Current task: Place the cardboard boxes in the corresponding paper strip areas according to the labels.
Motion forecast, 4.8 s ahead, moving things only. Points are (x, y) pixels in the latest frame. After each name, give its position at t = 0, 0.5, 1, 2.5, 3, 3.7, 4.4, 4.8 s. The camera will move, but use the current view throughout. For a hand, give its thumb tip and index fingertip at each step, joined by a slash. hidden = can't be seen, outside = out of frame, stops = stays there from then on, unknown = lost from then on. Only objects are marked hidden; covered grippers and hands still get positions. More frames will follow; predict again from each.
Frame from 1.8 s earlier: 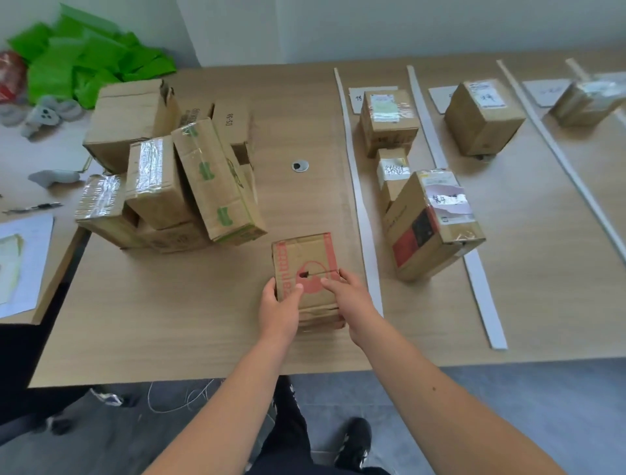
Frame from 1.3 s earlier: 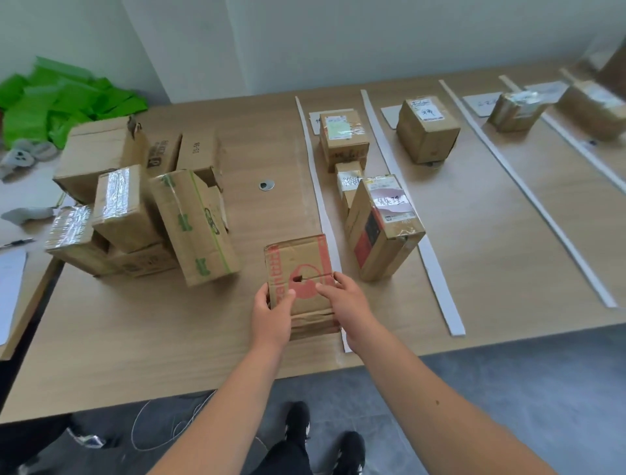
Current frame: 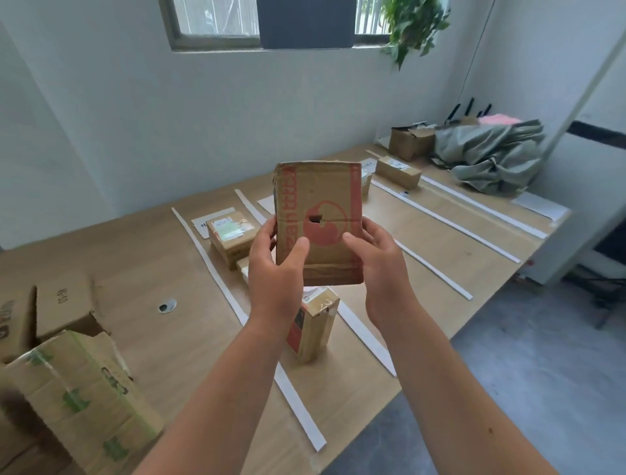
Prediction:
cardboard box with red print: (319, 223) (424, 210) (440, 199) (302, 187) (315, 207) (349, 215) (334, 233) (326, 246)
left hand: (304, 236)/(284, 209) (417, 211)/(412, 192) (459, 207)/(428, 186) (293, 211)/(293, 188) (308, 217)/(308, 202) (338, 216)/(346, 205) (334, 226)/(332, 222) (325, 237)/(321, 234)
right hand: (344, 239)/(339, 220) (460, 220)/(465, 205) (494, 199)/(490, 187) (374, 176)/(353, 185) (367, 201)/(353, 201) (384, 205)/(377, 202) (357, 215)/(356, 213) (347, 229)/(345, 230)

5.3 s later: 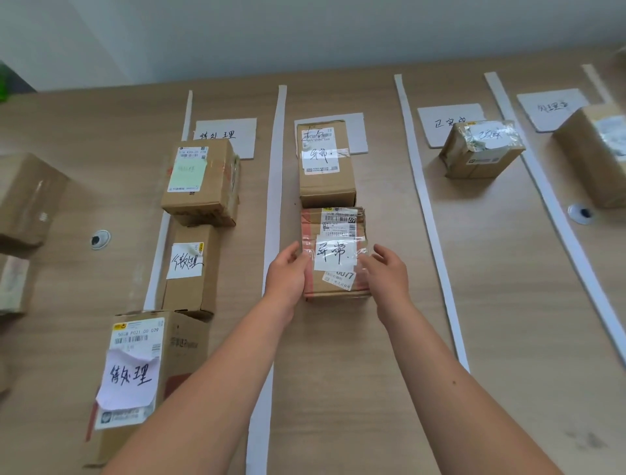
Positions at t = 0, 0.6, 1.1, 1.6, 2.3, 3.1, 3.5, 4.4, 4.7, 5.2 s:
left hand: (307, 255)/(301, 243) (280, 264)/(262, 239) outside outside outside outside outside unknown
right hand: (362, 254)/(376, 245) (329, 266)/(345, 241) outside/(38, 332) outside outside outside outside outside unknown

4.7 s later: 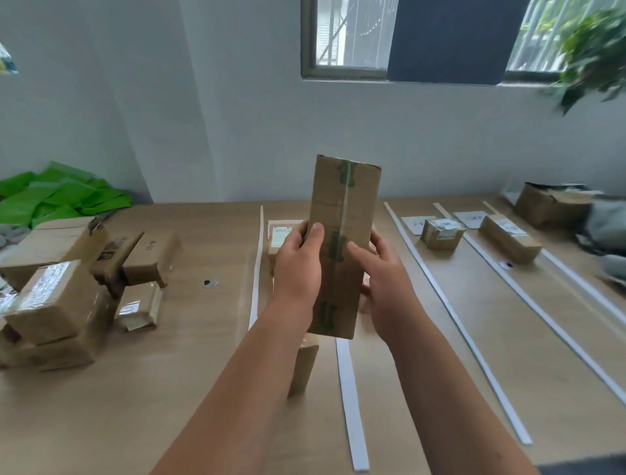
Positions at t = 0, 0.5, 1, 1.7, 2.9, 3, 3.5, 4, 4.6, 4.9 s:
long cardboard box with green print: (340, 247) (455, 230) (492, 208) (469, 201) (467, 187) (467, 192) (468, 184) (448, 203) (426, 233) (415, 292)
left hand: (315, 222)/(324, 223) (450, 228)/(437, 214) (522, 197)/(456, 200) (501, 199)/(439, 173) (468, 208)/(463, 190) (468, 204)/(463, 186) (470, 205)/(459, 184) (444, 202)/(406, 183) (416, 220)/(384, 209) (400, 279)/(374, 267)
right hand: (347, 242)/(354, 226) (488, 230)/(493, 208) (531, 211)/(548, 198) (523, 213)/(514, 210) (486, 221)/(527, 175) (480, 229)/(532, 171) (511, 188)/(497, 196) (513, 191)/(533, 174) (501, 227)/(508, 226) (480, 280)/(485, 286)

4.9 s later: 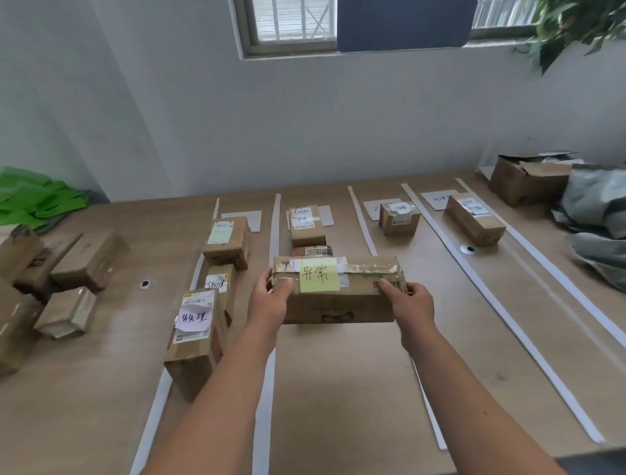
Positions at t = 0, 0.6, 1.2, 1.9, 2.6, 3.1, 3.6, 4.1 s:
long cardboard box with green print: (337, 289) (339, 327) (335, 319) stops
left hand: (291, 281)/(272, 268) (301, 320)/(290, 311) (297, 307)/(282, 302) (293, 299)/(288, 288) outside outside outside outside
right hand: (381, 278)/(394, 283) (374, 316)/(375, 314) (374, 303)/(392, 294) (321, 303)/(329, 277) outside/(37, 356) outside outside outside

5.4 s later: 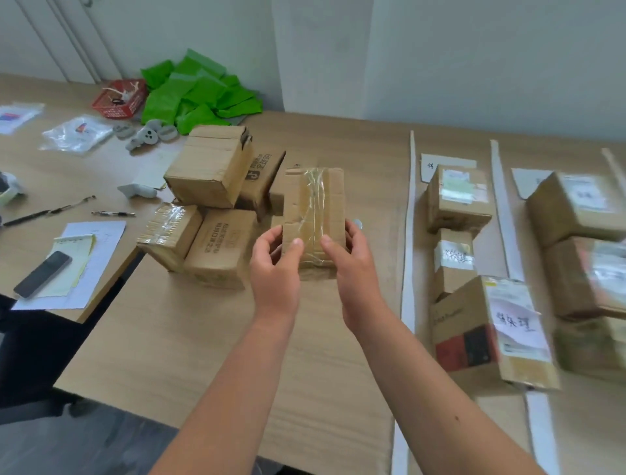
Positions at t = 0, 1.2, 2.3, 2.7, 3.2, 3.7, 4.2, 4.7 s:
plain cardboard box with clear tape: (314, 219) outside outside outside outside outside outside outside
left hand: (296, 243)/(286, 228) outside outside outside outside outside outside outside
right hand: (321, 242)/(328, 221) outside outside outside outside outside outside outside

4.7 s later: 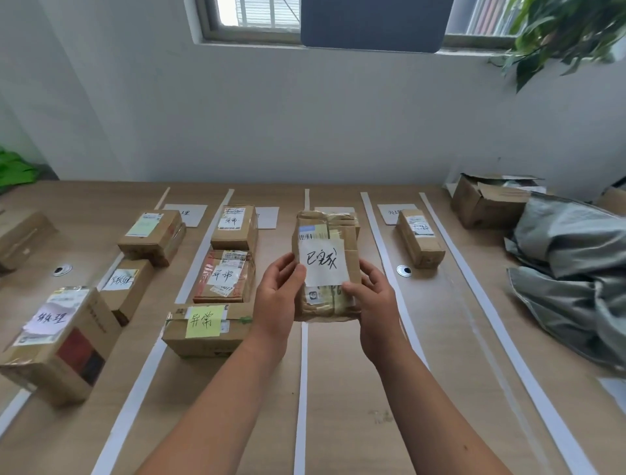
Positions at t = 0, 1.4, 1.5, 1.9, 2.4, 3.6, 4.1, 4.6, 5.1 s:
plain cardboard box with clear tape: (327, 266) (319, 284) (324, 283) (346, 265) (350, 240) (315, 243) hidden hidden hidden
left hand: (299, 266)/(297, 253) (297, 296)/(301, 274) (304, 294)/(308, 274) (330, 277)/(334, 264) (335, 257)/(344, 242) (156, 259)/(153, 253) outside outside outside
right hand: (345, 287)/(347, 258) (341, 291)/(345, 275) (344, 290)/(348, 275) (359, 274)/(360, 263) (354, 255)/(357, 248) (186, 265)/(187, 247) outside outside outside

